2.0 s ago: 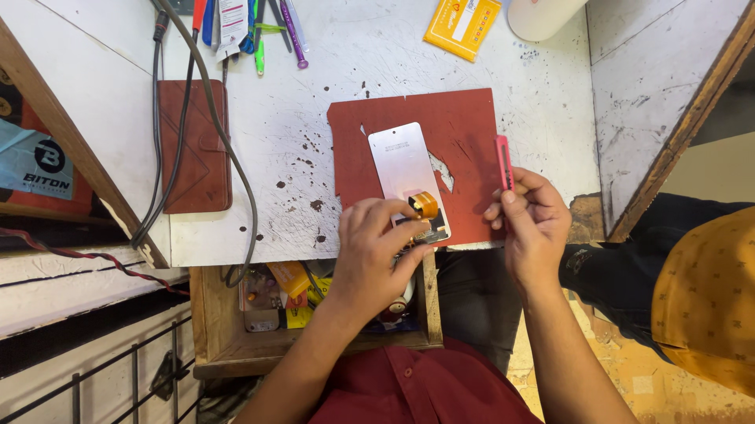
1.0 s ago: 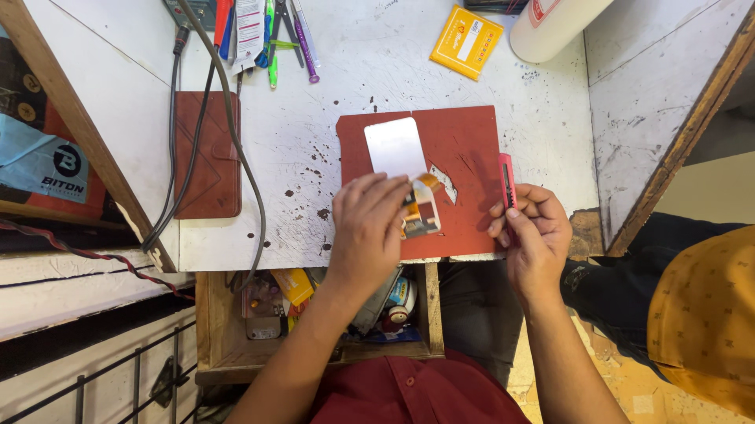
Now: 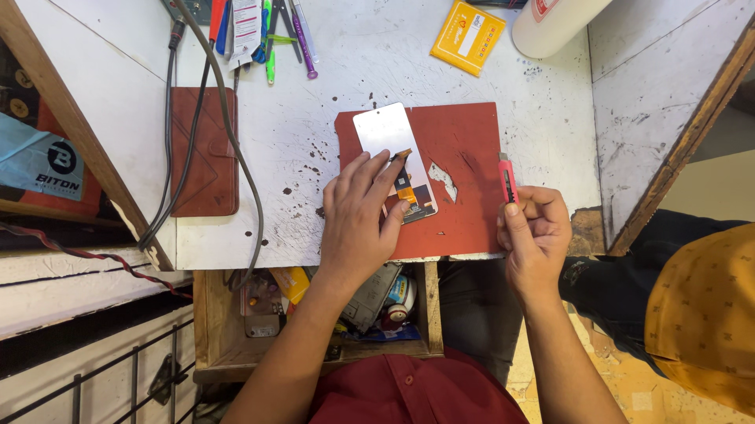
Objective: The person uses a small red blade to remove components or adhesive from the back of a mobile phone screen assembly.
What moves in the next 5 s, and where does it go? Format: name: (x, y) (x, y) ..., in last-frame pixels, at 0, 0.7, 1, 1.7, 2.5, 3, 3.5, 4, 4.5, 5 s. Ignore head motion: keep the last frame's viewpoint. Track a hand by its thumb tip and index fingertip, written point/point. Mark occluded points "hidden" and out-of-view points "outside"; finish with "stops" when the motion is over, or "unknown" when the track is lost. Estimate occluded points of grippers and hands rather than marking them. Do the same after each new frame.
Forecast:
silver phone screen assembly with orange flex cable: (395, 164) (395, 164) (398, 164) (404, 174) (395, 172) (393, 172) (392, 173) (394, 175) (394, 174) (388, 179)
pink-red utility knife: (511, 199) (501, 201) (497, 195) (517, 227) (477, 220) (458, 206) (464, 205) (456, 213) (467, 218) (456, 219)
left hand: (406, 205)/(396, 160) (400, 179)/(387, 136) (401, 164)/(383, 129) (411, 174)/(397, 143) (402, 175)/(407, 172) (401, 182)/(408, 176) (401, 177)/(407, 175) (406, 182)/(408, 179) (395, 185)/(407, 177) (390, 192)/(408, 174)
right hand: (511, 206)/(518, 195) (502, 208)/(507, 197) (501, 216)/(512, 184) (516, 220)/(499, 193) (448, 192)/(444, 175) (421, 197)/(428, 190) (429, 193)/(441, 190) (427, 200)/(433, 202) (428, 206)/(445, 209) (416, 206)/(436, 208)

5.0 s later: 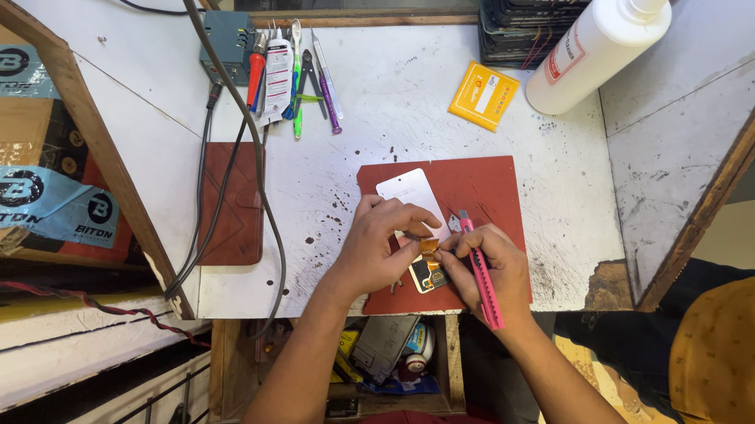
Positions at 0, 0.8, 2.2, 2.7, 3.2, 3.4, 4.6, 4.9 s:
pink-red utility knife: (480, 270) (481, 274) (487, 271) (488, 268) (519, 286) (498, 290) (481, 291) (477, 293)
left hand: (416, 243)/(434, 226) (418, 244)/(437, 226) (430, 242)/(430, 240) (432, 262)/(440, 238) (428, 241)/(438, 232) (427, 243)/(440, 230) (420, 247)/(431, 242) (420, 249)/(431, 245)
right hand: (441, 255)/(460, 258) (443, 257)/(460, 262) (450, 256)/(465, 259) (449, 256)/(464, 258) (507, 253)/(493, 227) (470, 262)/(478, 256) (456, 266)/(462, 254) (452, 269)/(460, 257)

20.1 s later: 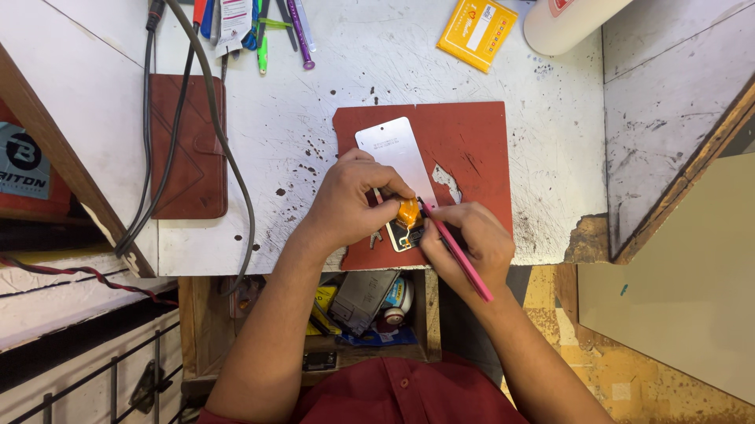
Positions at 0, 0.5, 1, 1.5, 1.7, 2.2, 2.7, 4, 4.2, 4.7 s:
pink-red utility knife: (455, 249) (454, 247) (457, 247) (466, 253) (470, 254) (489, 242) (464, 225) (484, 228) (483, 239) (465, 245)
left hand: (396, 201)/(407, 198) (395, 200)/(408, 197) (395, 200)/(407, 196) (396, 200)/(408, 196) (399, 203)/(412, 198) (396, 210)/(417, 202) (397, 202)/(411, 195) (402, 188)/(417, 181) (399, 186)/(413, 177) (412, 183)/(414, 178)
right hand: (431, 219)/(438, 215) (429, 219)/(437, 213) (430, 220)/(438, 212) (440, 221)/(448, 215) (442, 221)/(450, 214) (471, 215)/(470, 196) (425, 211)/(436, 207) (470, 210)/(465, 189) (467, 222)/(464, 199) (444, 227)/(450, 209)

